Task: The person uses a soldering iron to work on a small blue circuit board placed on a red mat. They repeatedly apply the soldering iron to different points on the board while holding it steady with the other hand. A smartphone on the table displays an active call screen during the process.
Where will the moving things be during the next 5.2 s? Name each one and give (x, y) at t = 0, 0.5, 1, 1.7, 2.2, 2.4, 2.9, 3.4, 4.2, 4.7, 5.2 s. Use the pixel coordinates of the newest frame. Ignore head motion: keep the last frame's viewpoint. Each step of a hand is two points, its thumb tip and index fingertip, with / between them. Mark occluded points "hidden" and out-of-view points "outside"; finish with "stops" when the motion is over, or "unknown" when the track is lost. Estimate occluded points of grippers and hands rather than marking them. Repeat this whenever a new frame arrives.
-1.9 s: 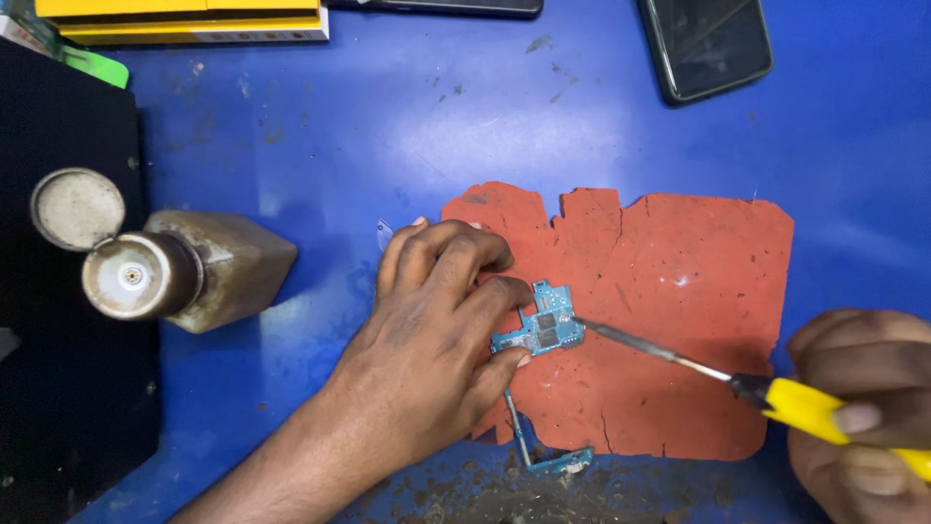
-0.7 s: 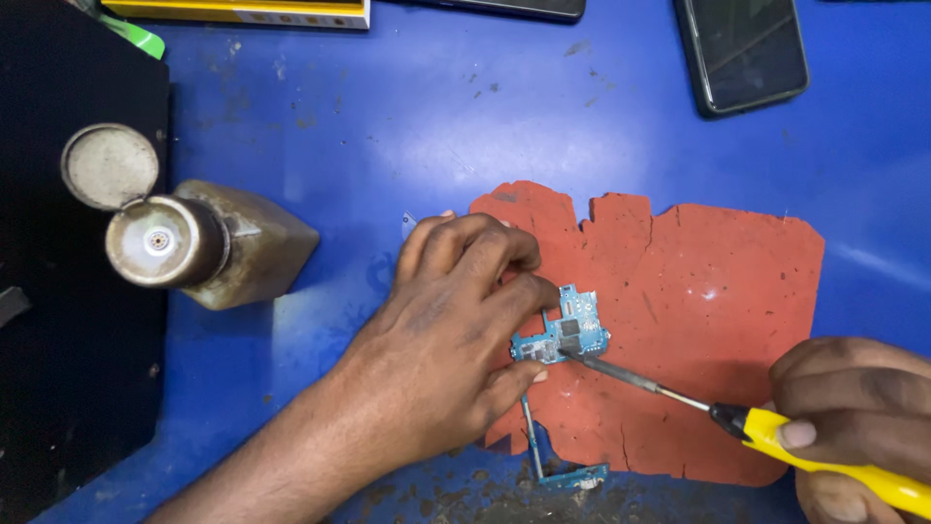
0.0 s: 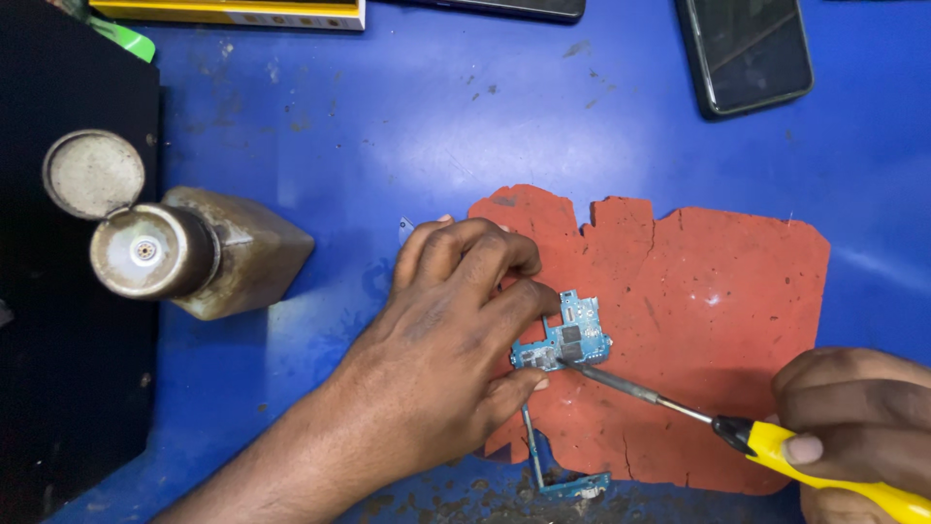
yellow soldering iron: (771, 445) (769, 448) (765, 445) (765, 442) (772, 439) (769, 434) (766, 429) (728, 373) (719, 324) (725, 343) (733, 366)
left hand: (532, 389)/(547, 312) (533, 389)/(549, 309) (534, 387)/(550, 309) (536, 387)/(552, 309) (537, 390)/(551, 308) (537, 389)/(552, 310) (540, 391)/(551, 311) (537, 395)/(552, 324) (551, 404)/(566, 318) unknown
right hand: (782, 481)/(792, 453) (766, 472)/(787, 457) (773, 467)/(796, 449) (788, 450)/(798, 444) (791, 446)/(796, 437) (809, 469)/(799, 432) (815, 451)/(799, 421) (738, 384)/(733, 362) (681, 295)/(681, 267) unknown

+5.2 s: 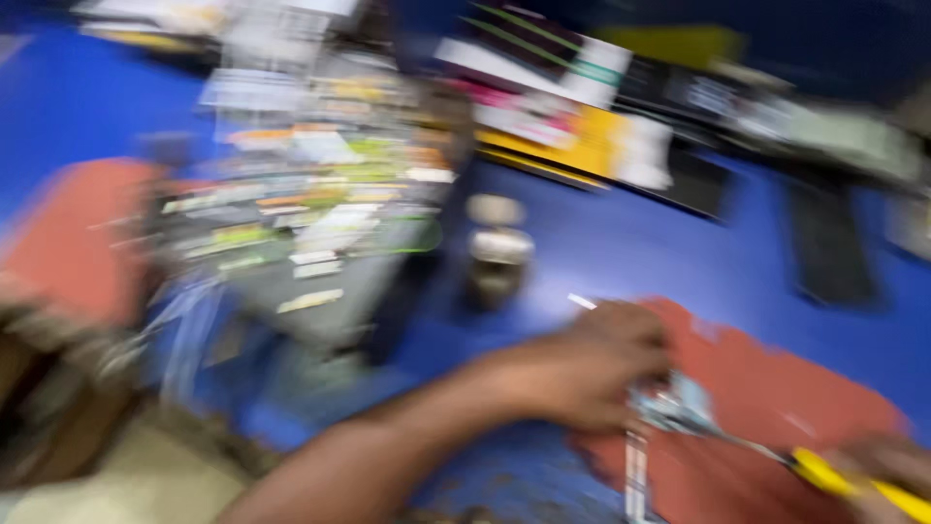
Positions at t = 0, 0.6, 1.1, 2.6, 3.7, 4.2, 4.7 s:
yellow soldering iron: (819, 470) (830, 495) (796, 473) (832, 493) (824, 491) (802, 482) (811, 485)
right hand: (841, 463)/(835, 443) (839, 493)/(834, 474) (812, 477)/(797, 455) (841, 489)/(836, 473) (833, 492)/(832, 477) (831, 488)/(824, 468) (834, 489)/(831, 475)

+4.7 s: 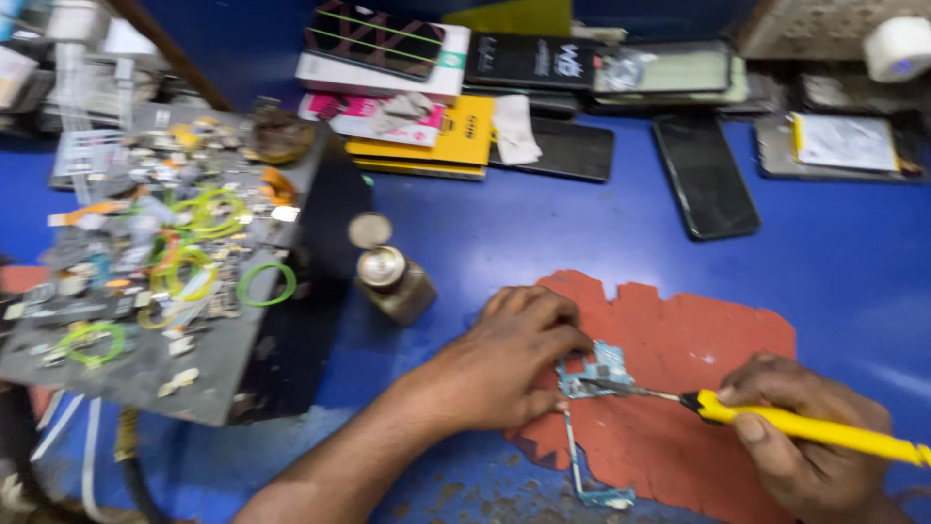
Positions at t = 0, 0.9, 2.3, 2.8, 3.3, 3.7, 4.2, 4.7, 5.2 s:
yellow soldering iron: (727, 410) (737, 425) stops
right hand: (746, 409)/(742, 396) (748, 424)/(742, 406) (754, 426)/(746, 411) (747, 424)/(740, 409) (751, 424)/(742, 409) (756, 420)/(749, 407) stops

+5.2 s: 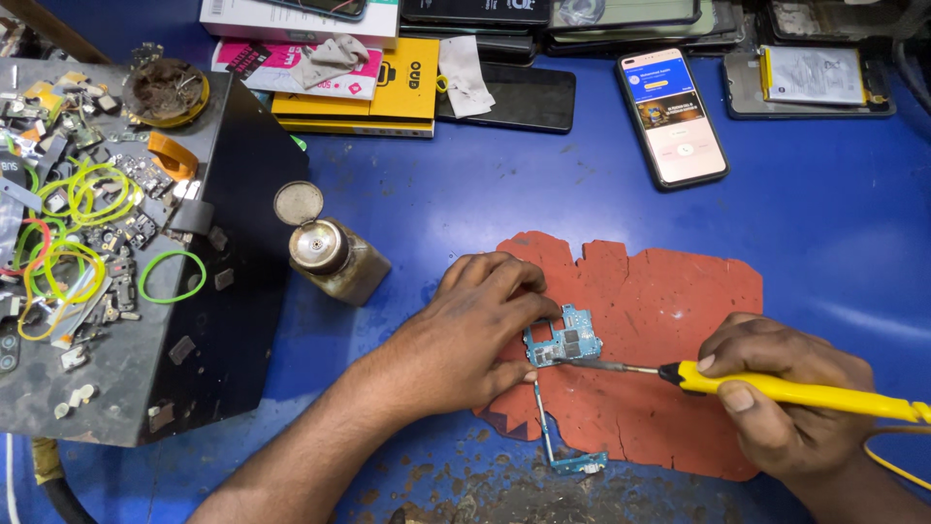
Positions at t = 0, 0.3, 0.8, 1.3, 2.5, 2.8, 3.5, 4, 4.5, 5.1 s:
yellow soldering iron: (711, 381) (709, 382) (710, 383) (913, 236) (776, 101) (911, 110) outside outside (798, 333) (704, 362)
smartphone in dark case with call screen: (671, 116) (671, 116) (671, 116) (671, 116) (665, 117) (768, 119) (836, 116) (818, 115) stops
right hand: (731, 373)/(720, 363) (728, 376)/(718, 363) (730, 375)/(719, 365) (888, 287)/(880, 249) (654, 187)/(738, 113) (758, 187)/(859, 127) (885, 163)/(919, 127) outside (862, 343)/(808, 321) (748, 368)/(725, 342)

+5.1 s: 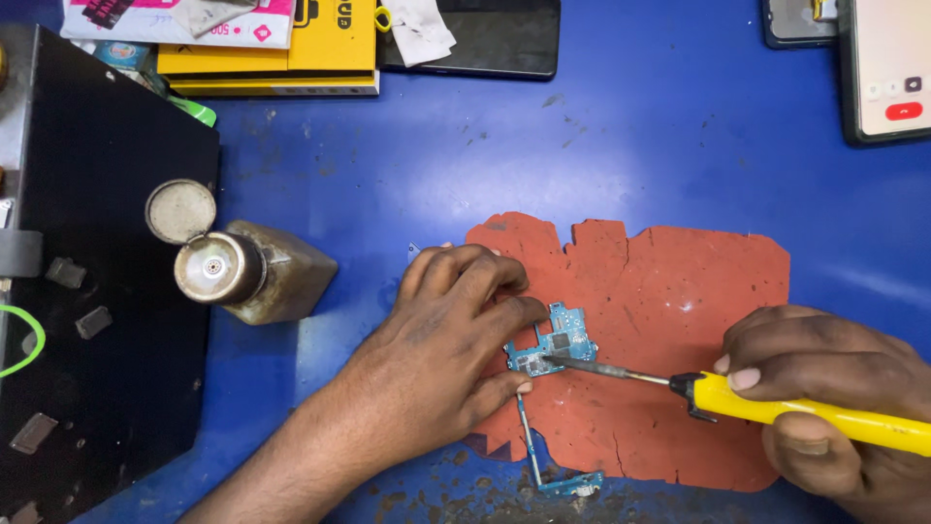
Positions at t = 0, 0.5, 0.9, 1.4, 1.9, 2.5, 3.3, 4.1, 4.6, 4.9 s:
yellow soldering iron: (727, 396) (724, 396) (719, 408) (718, 405) (701, 390) (708, 396) (711, 400) (707, 398) (723, 404) (717, 403)
left hand: (521, 395)/(537, 314) (519, 400)/(538, 317) (504, 393)/(537, 316) (503, 389)/(536, 317) (514, 390)/(536, 316) (510, 395)/(539, 320) (514, 399)/(542, 314) (505, 398)/(539, 318) (519, 395)/(538, 313) (521, 392)/(534, 310)
right hand: (788, 412)/(755, 369) (752, 415)/(741, 367) (731, 420)/(728, 380) (733, 412)/(725, 373) (726, 393)/(710, 364) (729, 405)/(719, 363) (710, 410)/(714, 373) (702, 410)/(709, 371) (694, 421)/(703, 381) (700, 427)/(705, 385)

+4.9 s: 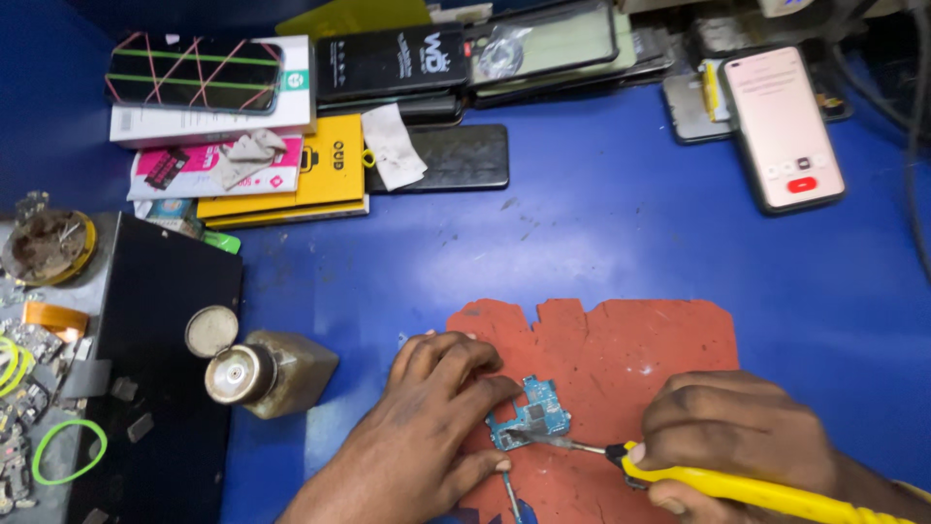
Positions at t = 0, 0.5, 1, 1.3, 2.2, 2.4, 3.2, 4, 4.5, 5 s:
yellow soldering iron: (658, 467) (652, 456) (650, 457) (648, 455) (654, 452) (654, 451) (648, 451) (659, 447) outside outside
left hand: (503, 469)/(508, 390) (488, 465)/(507, 389) (491, 466)/(510, 393) (490, 465)/(510, 395) (486, 461)/(509, 396) (488, 462)/(510, 396) (486, 466)/(512, 395) (484, 469)/(514, 395) (487, 480)/(512, 404) (489, 489)/(512, 412)
right hand: (648, 492)/(644, 451) (658, 468)/(647, 433) (651, 470)/(640, 433) (648, 470)/(637, 431) (659, 469)/(647, 428) (660, 471)/(650, 428) (648, 466)/(647, 430) (667, 468)/(657, 431) outside/(902, 275) outside

